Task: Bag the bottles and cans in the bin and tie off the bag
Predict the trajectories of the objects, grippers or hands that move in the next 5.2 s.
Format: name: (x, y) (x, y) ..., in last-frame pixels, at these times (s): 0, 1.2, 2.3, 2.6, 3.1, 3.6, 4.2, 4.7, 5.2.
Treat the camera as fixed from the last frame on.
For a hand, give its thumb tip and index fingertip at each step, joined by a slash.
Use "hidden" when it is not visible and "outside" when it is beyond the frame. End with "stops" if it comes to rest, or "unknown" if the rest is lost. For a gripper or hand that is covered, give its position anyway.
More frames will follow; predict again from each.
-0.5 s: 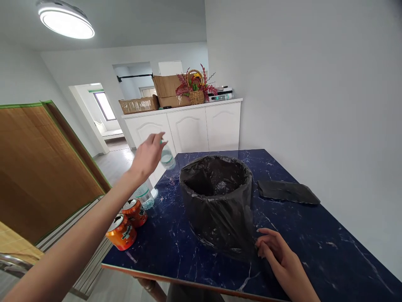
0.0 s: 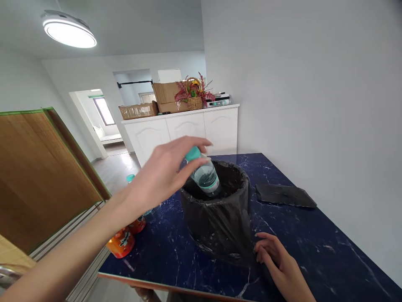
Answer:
clear plastic bottle with teal cap: (134, 185) (134, 185) (140, 178) (179, 156) (215, 194) (212, 197) stops
orange soda can: (136, 225) (136, 225) (136, 225) (136, 225) (136, 225) (136, 225) (144, 188) (198, 182) (208, 186)
left hand: (207, 158)/(211, 148) (216, 171)/(219, 164) (142, 168)/(137, 165) (165, 147)/(163, 135) (222, 194)/(234, 185) (149, 188)/(144, 179) (149, 190)/(142, 176) (196, 181)/(193, 160) (141, 211)/(135, 200)
right hand: (260, 245)/(256, 237) (259, 246)/(253, 243) stops

